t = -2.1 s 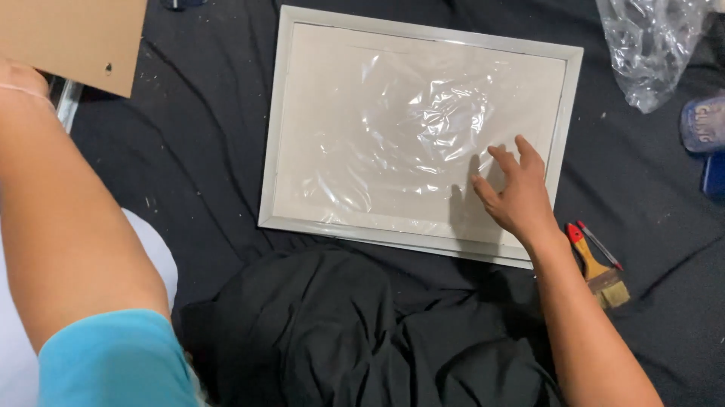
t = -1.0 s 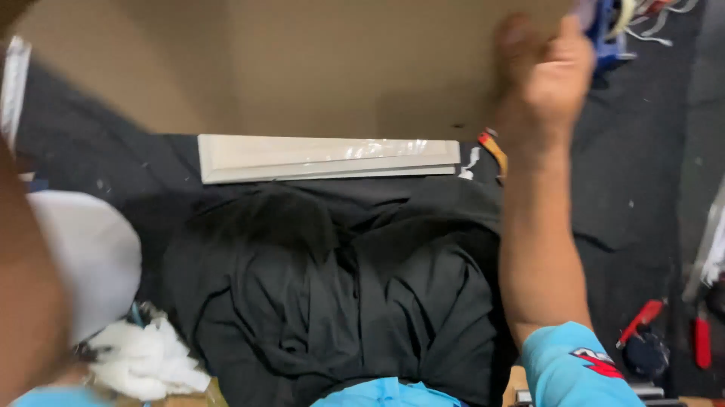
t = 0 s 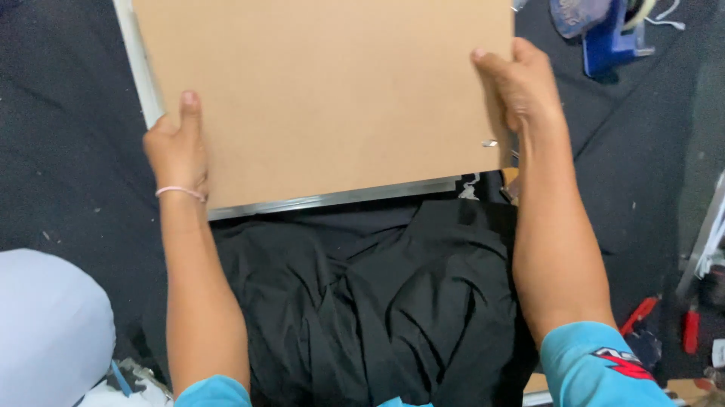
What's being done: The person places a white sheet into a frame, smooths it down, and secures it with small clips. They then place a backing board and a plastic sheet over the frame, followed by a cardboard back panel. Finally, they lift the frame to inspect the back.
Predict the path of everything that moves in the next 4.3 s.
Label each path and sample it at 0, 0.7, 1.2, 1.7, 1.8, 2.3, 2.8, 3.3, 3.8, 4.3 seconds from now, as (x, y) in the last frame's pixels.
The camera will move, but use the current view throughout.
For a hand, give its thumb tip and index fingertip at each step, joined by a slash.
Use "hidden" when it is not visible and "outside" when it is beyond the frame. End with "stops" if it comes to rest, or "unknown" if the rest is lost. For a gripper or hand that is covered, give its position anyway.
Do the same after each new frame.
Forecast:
brown backing board: (331, 79) (361, 71) (358, 82) (355, 80) (354, 83) (354, 87) (338, 96) (319, 93) (306, 90) (297, 91)
white picture frame: (297, 90) (297, 90) (297, 90) (297, 90) (297, 90) (306, 103) (304, 99) (309, 92) (309, 92) (299, 93)
left hand: (188, 96)/(182, 138) (198, 130)/(147, 123) (197, 129)/(145, 121) (206, 166)/(135, 149) (204, 177)/(150, 179) (210, 197)/(186, 190) (219, 148)/(175, 130) (215, 136)/(147, 132) (197, 142)/(150, 132) (211, 140)/(149, 130)
right hand: (476, 53)/(481, 49) (477, 60)/(486, 70) (452, 93)/(476, 71) (447, 97)/(469, 76) (448, 96)/(468, 79) (448, 101)/(463, 82) (439, 105)/(450, 80) (420, 101)/(451, 77) (405, 104)/(438, 84) (412, 107)/(435, 94)

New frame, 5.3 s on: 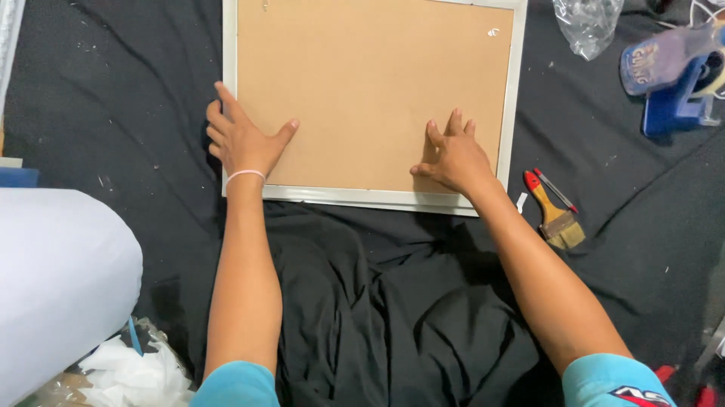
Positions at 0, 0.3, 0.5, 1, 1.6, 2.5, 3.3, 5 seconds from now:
brown backing board: (369, 90) (371, 89) (372, 92) (369, 89) (372, 90) (371, 89) (387, 80) (571, 239)
white picture frame: (369, 93) (371, 93) (371, 93) (366, 92) (373, 92) (370, 92) (385, 82) (573, 229)
left hand: (298, 128)/(225, 87) (311, 129)/(263, 88) (311, 131)/(264, 88) (287, 120)/(221, 103) (285, 121)/(220, 106) (275, 112)/(225, 113) (254, 98)/(227, 119) (365, 209)/(346, 195)
right hand: (415, 171)/(429, 125) (417, 168)/(431, 125) (420, 163)/(429, 123) (504, 148)/(516, 150) (503, 149)/(512, 150) (499, 132)/(513, 146) (540, 103)/(552, 111) unknown

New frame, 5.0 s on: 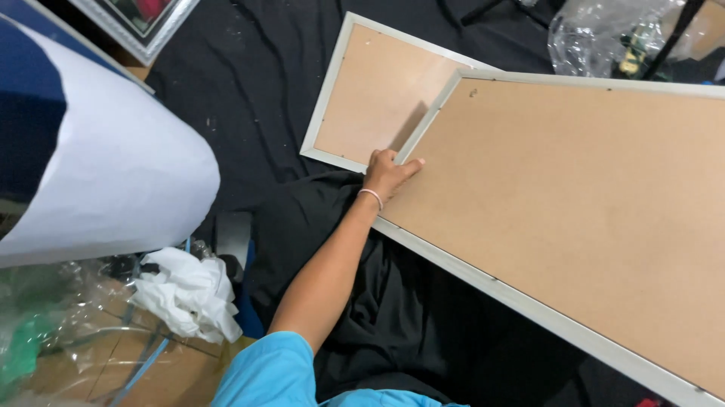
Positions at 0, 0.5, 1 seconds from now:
brown backing board: (572, 198) (555, 181) (512, 151)
white picture frame: (572, 200) (555, 183) (512, 153)
left hand: (421, 164)/(401, 162) (427, 156)/(410, 158) (371, 118)/(345, 112)

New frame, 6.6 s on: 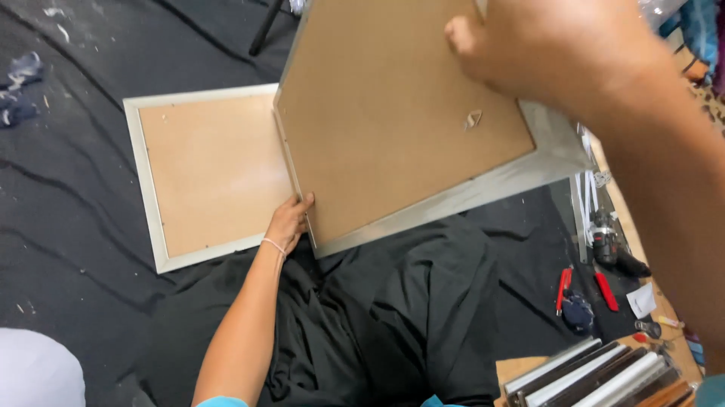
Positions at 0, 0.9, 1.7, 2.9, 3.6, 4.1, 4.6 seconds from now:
brown backing board: (391, 102) (361, 113) (301, 141) (428, 120) (398, 118) (365, 106) (365, 106)
white picture frame: (394, 106) (363, 115) (303, 142) (431, 122) (400, 120) (368, 108) (368, 108)
left hand: (312, 194)/(313, 195) (244, 170)/(213, 178) (197, 180)/(163, 186) (317, 191)/(288, 184) (276, 173)/(253, 179) (252, 170)/(235, 177) (258, 173)/(230, 195)
right hand: (471, 18)/(513, 27) (485, 105)/(491, 87) (391, 131)/(398, 137) (571, 109)/(571, 96) (522, 87)/(526, 50) (488, 59)/(494, 48) (490, 47)/(514, 49)

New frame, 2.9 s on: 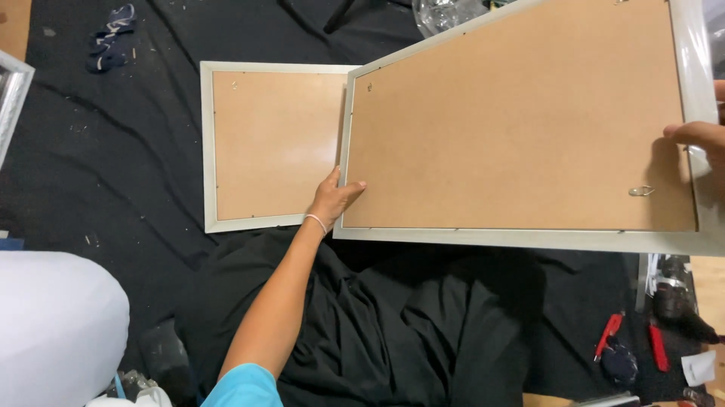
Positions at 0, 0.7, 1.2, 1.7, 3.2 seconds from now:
brown backing board: (498, 130) (469, 124) (439, 106) (440, 108) (447, 113)
white picture frame: (501, 132) (472, 127) (441, 109) (442, 110) (450, 116)
left hand: (365, 183)/(336, 169) (329, 159)/(304, 159) (306, 151)/(288, 154) (312, 155)/(281, 172) (323, 160)/(302, 164)
right hand: (670, 145)/(675, 130) (631, 115)/(645, 73) (601, 78)/(612, 67) (613, 66)/(644, 73) (608, 70)/(627, 73)

